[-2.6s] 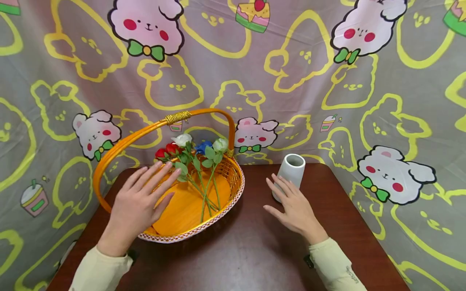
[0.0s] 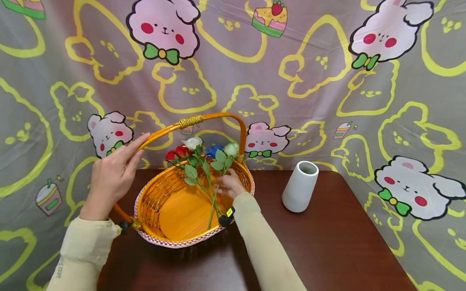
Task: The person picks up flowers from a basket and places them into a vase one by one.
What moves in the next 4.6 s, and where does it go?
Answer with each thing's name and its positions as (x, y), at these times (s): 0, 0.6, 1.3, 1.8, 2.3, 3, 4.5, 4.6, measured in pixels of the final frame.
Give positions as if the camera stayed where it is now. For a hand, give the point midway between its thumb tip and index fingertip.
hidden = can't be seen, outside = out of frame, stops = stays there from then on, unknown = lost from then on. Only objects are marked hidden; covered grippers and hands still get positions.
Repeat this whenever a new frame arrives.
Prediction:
pale green rose: (224, 171) (222, 169) (218, 167) (219, 165) (221, 164) (224, 168) (266, 157) (269, 157)
right hand: (220, 173) (219, 169) (217, 166) (216, 168) (218, 171) (219, 181) (259, 171) (262, 170)

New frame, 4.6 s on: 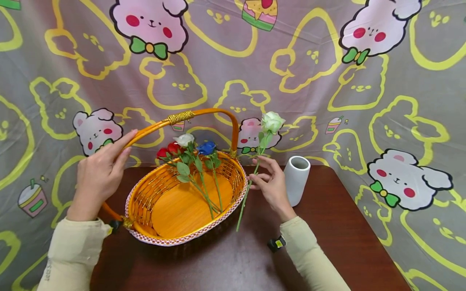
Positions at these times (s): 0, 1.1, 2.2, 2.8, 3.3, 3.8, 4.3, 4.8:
pale green rose: (261, 153) (294, 146) (325, 146) (323, 153) (327, 156) (328, 155) (331, 148) (334, 127)
white ceramic vase: (296, 181) (296, 181) (296, 181) (294, 181) (295, 181) (293, 182) (284, 184) (278, 185)
left hand: (131, 141) (131, 140) (214, 177) (285, 186) (288, 183) (287, 184) (278, 186) (272, 188)
right hand: (254, 166) (284, 158) (312, 158) (315, 167) (320, 170) (321, 168) (321, 159) (321, 138)

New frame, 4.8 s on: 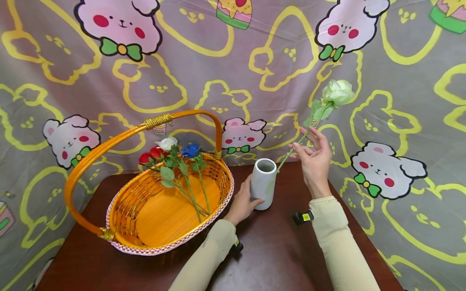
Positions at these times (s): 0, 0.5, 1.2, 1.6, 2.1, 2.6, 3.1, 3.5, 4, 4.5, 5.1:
pale green rose: (314, 124) (319, 113) (323, 117) (313, 119) (312, 119) (307, 120) (297, 122) (293, 123) (287, 124) (282, 125) (282, 126)
right hand: (302, 135) (304, 123) (303, 128) (295, 132) (293, 134) (289, 135) (283, 139) (280, 139) (275, 142) (272, 145) (271, 147)

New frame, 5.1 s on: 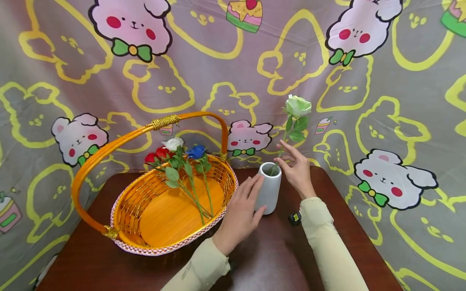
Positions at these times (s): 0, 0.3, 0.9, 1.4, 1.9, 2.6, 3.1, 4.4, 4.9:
pale green rose: (289, 129) (290, 130) (290, 131) (287, 133) (287, 134) (284, 137) (282, 141) stops
left hand: (263, 191) (202, 168) (104, 143) (110, 151) stops
right hand: (278, 150) (279, 150) (278, 150) (276, 152) (276, 154) (276, 157) (295, 159) (208, 161) (194, 164)

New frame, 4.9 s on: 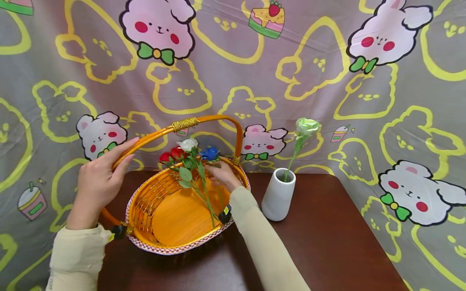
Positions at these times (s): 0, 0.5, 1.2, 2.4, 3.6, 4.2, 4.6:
right hand: (208, 165) (207, 172) (218, 175) (216, 170) (221, 172) (219, 174) (219, 176)

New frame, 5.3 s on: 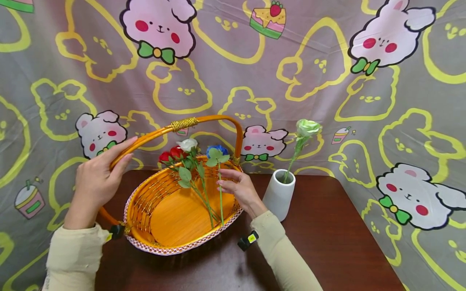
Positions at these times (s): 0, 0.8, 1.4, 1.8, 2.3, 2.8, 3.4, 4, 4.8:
blue rose: (219, 171) (225, 168) (255, 162) (284, 153) (303, 148) (304, 148) (346, 145) (338, 146) (323, 150)
right hand: (220, 176) (223, 184) (250, 179) (274, 167) (294, 161) (294, 162) (322, 154) (319, 158) (312, 162)

